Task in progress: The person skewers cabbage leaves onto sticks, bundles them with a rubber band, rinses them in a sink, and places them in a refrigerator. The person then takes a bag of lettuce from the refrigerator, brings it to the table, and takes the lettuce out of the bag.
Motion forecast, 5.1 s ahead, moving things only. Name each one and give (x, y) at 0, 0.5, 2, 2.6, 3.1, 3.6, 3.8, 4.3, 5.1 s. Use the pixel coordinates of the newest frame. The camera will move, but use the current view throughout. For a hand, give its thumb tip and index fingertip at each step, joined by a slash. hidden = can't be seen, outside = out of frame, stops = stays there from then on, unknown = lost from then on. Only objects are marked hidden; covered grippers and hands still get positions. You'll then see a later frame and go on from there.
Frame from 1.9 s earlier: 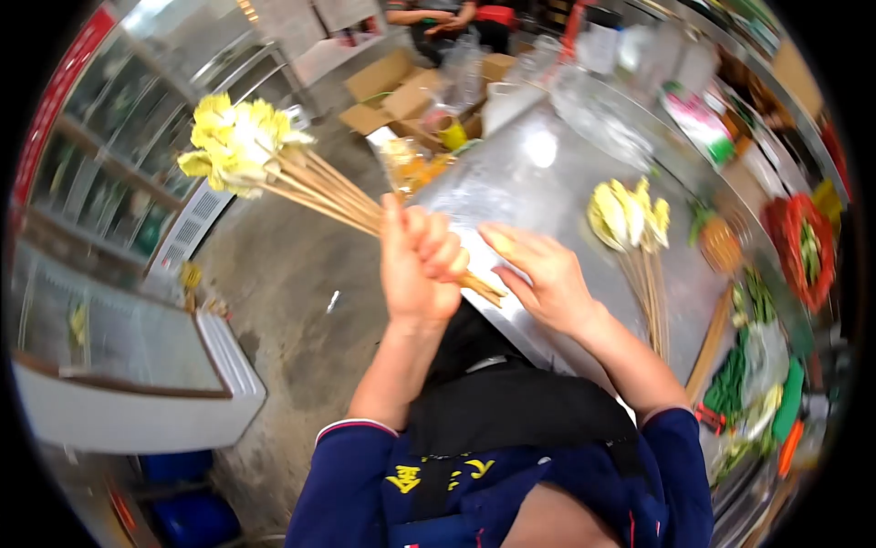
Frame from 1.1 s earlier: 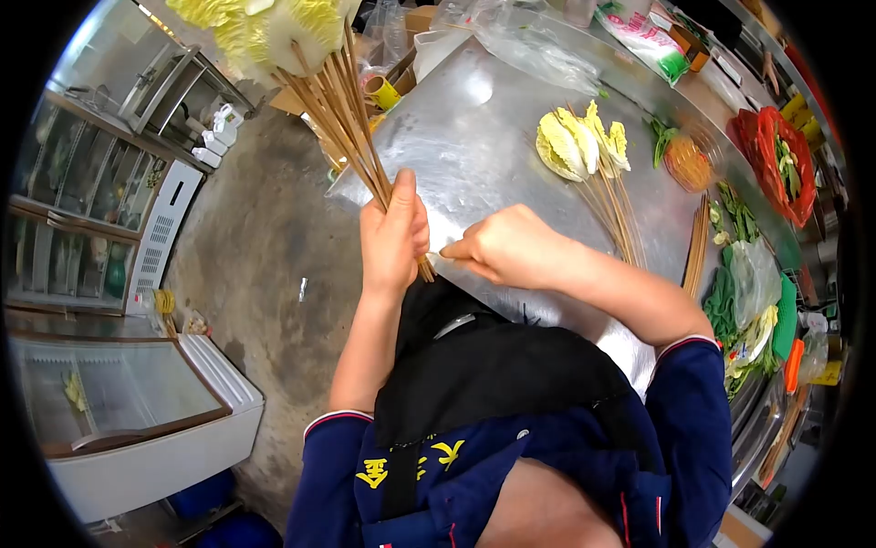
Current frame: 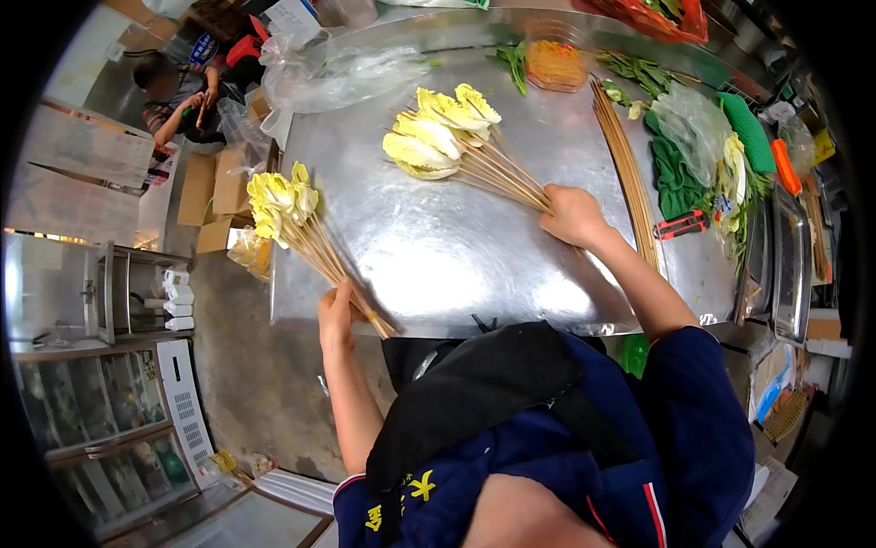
bundle of large cabbage leaf skewers: (472, 155) (393, 153) (280, 199) (274, 234) (275, 248) (276, 229) (287, 217) (216, 288) (192, 299)
yellow rubber band: hidden hidden hidden hidden hidden hidden (569, 12) (437, 236) (388, 334)
left hand: (345, 279)/(354, 289) (450, 241)/(445, 218) (396, 221)/(400, 243) (374, 207)/(384, 235) (378, 206)/(387, 235) (373, 207)/(384, 235) (368, 205)/(382, 238) (258, 266)/(289, 303) (265, 299)/(300, 330)
right hand: (553, 217)/(551, 195) (490, 241)/(488, 236) (418, 285)/(420, 284) (591, 39)/(587, 31) (570, 38)/(567, 36) (568, 36)/(568, 36) (574, 11)/(573, 13) (431, 240)/(394, 204) (416, 342)/(394, 306)

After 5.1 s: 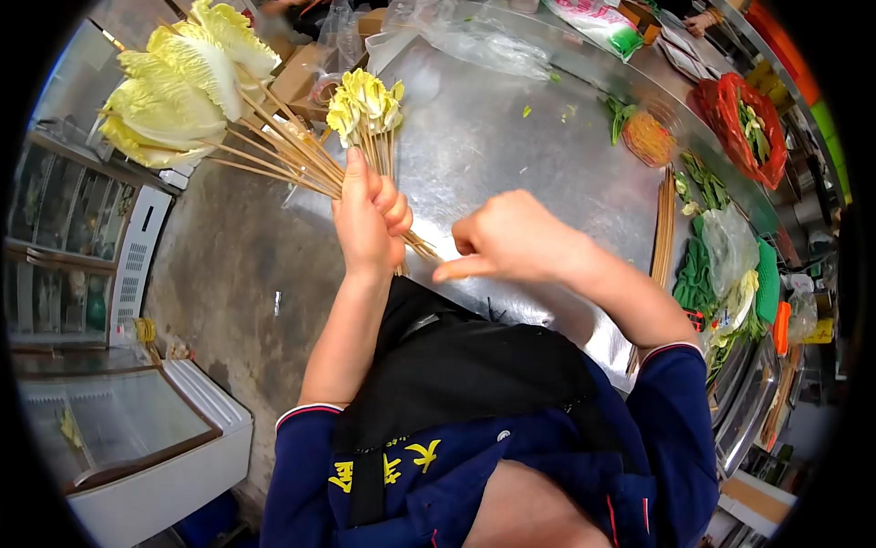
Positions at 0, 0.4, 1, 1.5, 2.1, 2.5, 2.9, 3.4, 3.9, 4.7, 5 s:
bundle of large cabbage leaf skewers: (246, 126) (289, 166) (286, 99) (250, 119) (277, 96) (260, 141) (287, 74) (277, 80) (280, 141) (343, 150) (334, 148)
yellow rubber band: (438, 256) (453, 173) (421, 238) (412, 236) (412, 236) hidden hidden hidden (366, 270) hidden hidden
left hand: (347, 154)/(363, 203) (348, 162)/(353, 207) (371, 150)/(380, 199) (353, 146)/(362, 193) (359, 143)/(370, 191) (339, 149)/(339, 193) (388, 138)/(388, 186) (370, 145)/(374, 190) (343, 187)/(341, 213) (404, 218)/(377, 214) (392, 206)/(377, 202)
right hand: (463, 275)/(458, 234) (456, 185)/(429, 154) (439, 277)/(425, 232) (436, 195)/(420, 233) (433, 261)/(418, 225) (423, 243)/(396, 233) (471, 194)/(446, 213) (435, 279)/(442, 253) (467, 203)/(464, 180) (463, 227)/(459, 223) (465, 227)/(462, 224)

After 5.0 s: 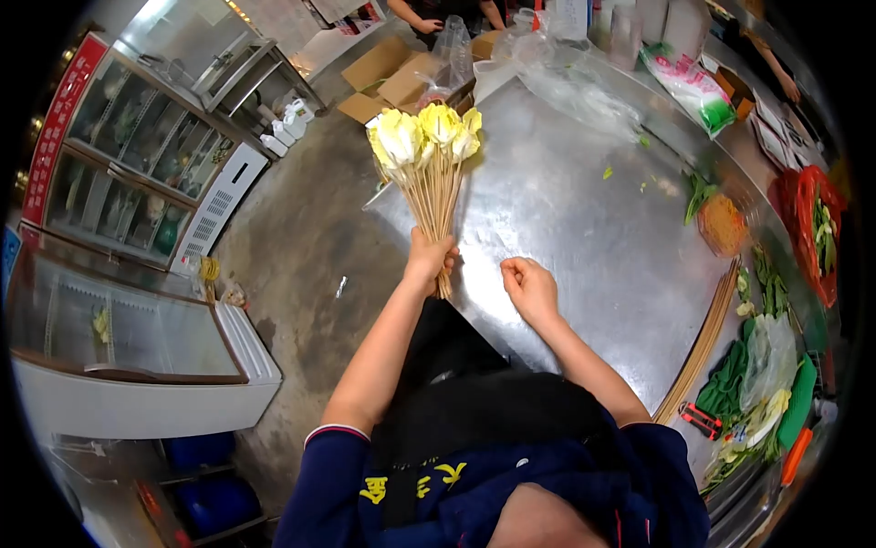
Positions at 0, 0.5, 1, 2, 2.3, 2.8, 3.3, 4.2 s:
bundle of small cabbage leaf skewers: (445, 170) (305, 235) (285, 279) (194, 181) (174, 131) (172, 98) (199, 56) (200, 65)
bundle of large cabbage leaf skewers: (411, 175) (275, 259) (276, 301) (190, 206) (164, 151) (164, 108) (193, 66) (196, 72)
left hand: (450, 239)/(439, 231) (340, 325)/(329, 318) (312, 342)/(305, 339) (194, 226)/(199, 233) (164, 168)/(172, 169) (167, 140)/(169, 143) (185, 96)/(188, 96) (203, 71)/(204, 69)
right hand: (509, 274)/(508, 271) (506, 267)/(510, 262) (390, 252)/(394, 212) (305, 168)/(314, 169) (172, 160)/(180, 173) (160, 128)/(167, 127) (185, 80)/(190, 79) (220, 62)/(224, 64)

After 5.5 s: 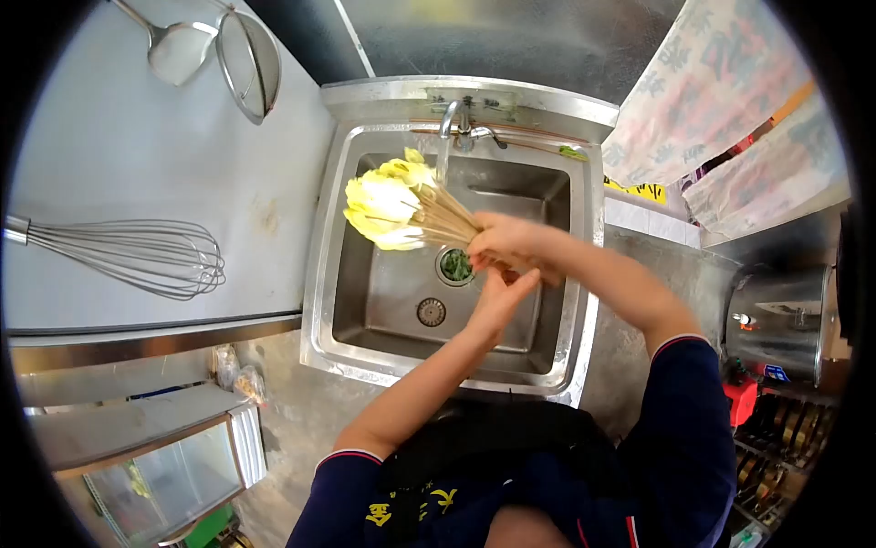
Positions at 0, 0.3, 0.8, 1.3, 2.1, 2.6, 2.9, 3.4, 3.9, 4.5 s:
bundle of small cabbage leaf skewers: (431, 199) (435, 185) (437, 193) (420, 183) (455, 181) (455, 181) (455, 187) (469, 185) (428, 187) (445, 180)
bundle of large cabbage leaf skewers: (418, 222) (428, 203) (429, 214) (413, 200) (451, 198) (451, 203) (446, 212) (462, 207) (424, 204) (440, 196)
left hand: (525, 272)/(516, 262) (450, 346)/(452, 347) (438, 363)/(441, 360) (435, 369)/(439, 368) (428, 372)/(432, 370) (430, 380)/(434, 379) (433, 381)/(437, 379) (426, 383)/(430, 380) (429, 379)/(434, 377) (434, 378)/(437, 377)
right hand: (467, 251)/(463, 242) (503, 205)/(483, 184) (497, 184)/(463, 180) (478, 173)/(441, 168) (519, 158)/(471, 155) (513, 197)/(498, 179) (507, 197)/(504, 192) (509, 187)/(515, 184) (489, 168)/(449, 163) (507, 172)/(471, 157)

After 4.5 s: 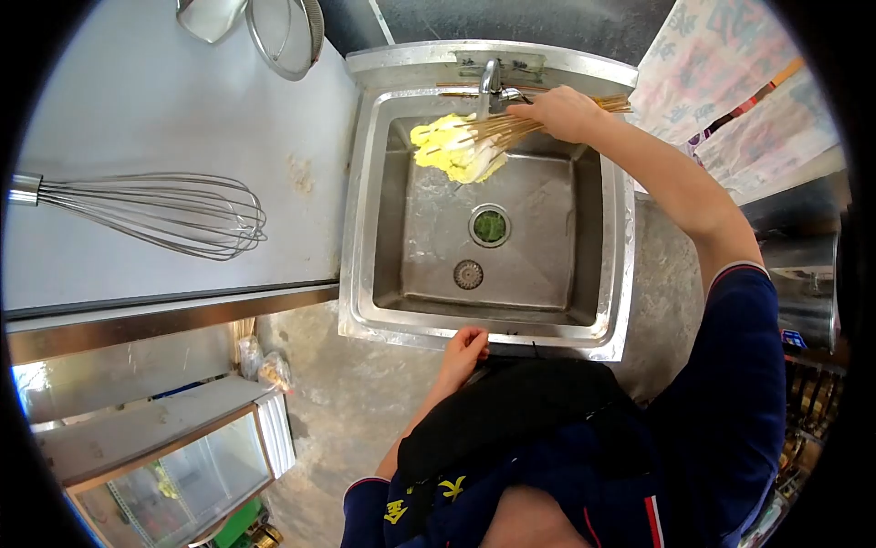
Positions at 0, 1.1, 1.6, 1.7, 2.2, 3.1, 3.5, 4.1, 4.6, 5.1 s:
bundle of small cabbage leaf skewers: (486, 132) (470, 124) (477, 125) (480, 117) (488, 161) (417, 209) (420, 240) (384, 276) (409, 268) (409, 241)
bundle of large cabbage leaf skewers: (482, 147) (462, 150) (465, 141) (466, 132) (473, 169) (387, 218) (383, 251) (415, 256) (428, 256) (428, 229)
metal faucet handle: (512, 95) (512, 95) (512, 95) (512, 95) (512, 95) (512, 95) (514, 91) (513, 88) (514, 87) (523, 76)
left hand: (485, 332)/(486, 332) (491, 330)/(493, 330) (490, 333)/(492, 332) (486, 334)/(487, 333) (489, 333)/(490, 332) (437, 308)/(441, 331) (437, 347)/(439, 368) (439, 357)/(431, 363) (452, 355)/(450, 359) (450, 345)/(456, 337)
right hand: (545, 122)/(510, 109) (522, 152)/(515, 128) (526, 145)/(529, 162) (529, 138)/(523, 160) (506, 181)/(480, 190) (455, 250)/(454, 252) (531, 108)/(532, 89) (512, 83)/(512, 80) (517, 82)/(518, 87) (410, 328)/(401, 295)

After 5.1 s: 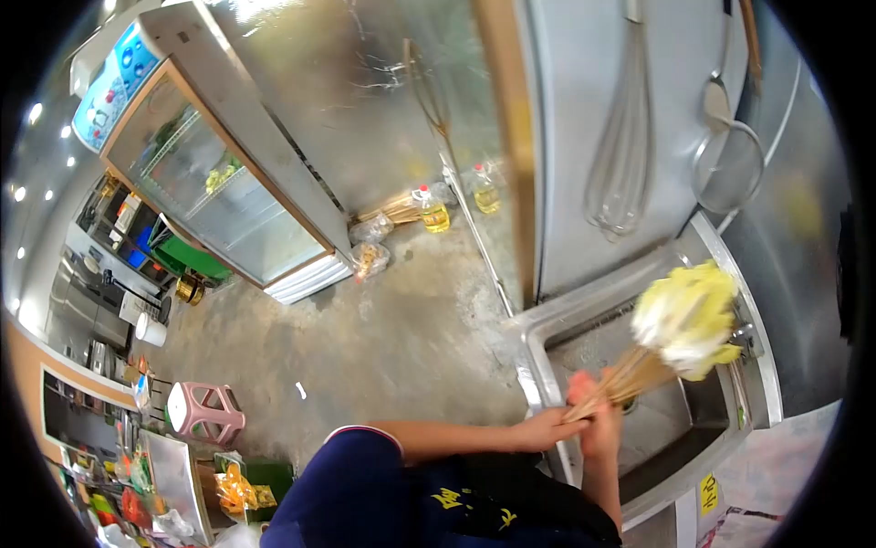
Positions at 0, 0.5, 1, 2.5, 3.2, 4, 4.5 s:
bundle of small cabbage leaf skewers: (650, 353) (552, 381) (508, 369) (167, 304) (156, 291) (150, 253) (179, 207)
bundle of large cabbage leaf skewers: (665, 362) (562, 392) (521, 386) (158, 309) (150, 289) (151, 245) (182, 202)
glass refrigerator door: (216, 185) (216, 185) (216, 185) (216, 185) (224, 197) (249, 237) (268, 217)
left hand: (586, 425)/(582, 424) (510, 429)/(486, 445) (451, 426)/(430, 436) (166, 322)/(165, 322) (147, 304)/(143, 304) (143, 246)/(141, 244) (173, 187)/(174, 186)
right hand: (596, 390)/(603, 367) (528, 393)/(524, 402) (484, 386)/(480, 391) (165, 317)/(164, 311) (165, 236)/(172, 230) (184, 286)/(194, 279) (192, 279)/(210, 270)

